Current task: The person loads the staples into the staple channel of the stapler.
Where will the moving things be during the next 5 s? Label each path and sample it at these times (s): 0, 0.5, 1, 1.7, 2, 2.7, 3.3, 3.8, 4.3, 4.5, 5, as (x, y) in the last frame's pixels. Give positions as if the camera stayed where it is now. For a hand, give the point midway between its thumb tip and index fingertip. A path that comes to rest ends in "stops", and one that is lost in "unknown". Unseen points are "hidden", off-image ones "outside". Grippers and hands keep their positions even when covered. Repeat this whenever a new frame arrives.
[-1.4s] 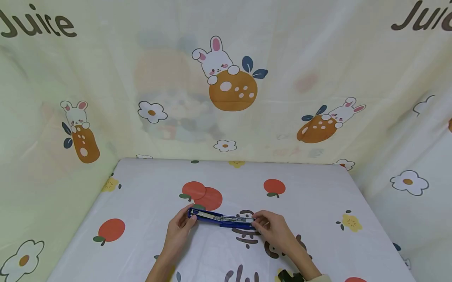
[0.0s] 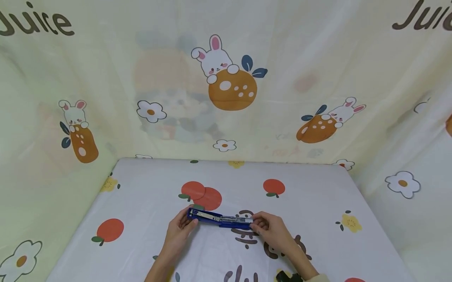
blue stapler: (222, 221) (222, 221) (223, 221) (224, 220) (225, 220) (227, 220) (229, 221) (230, 221) (231, 220) stops
left hand: (204, 209) (205, 209) (210, 210) (221, 211) (222, 209) (225, 208) (227, 210) (228, 211) (230, 211) stops

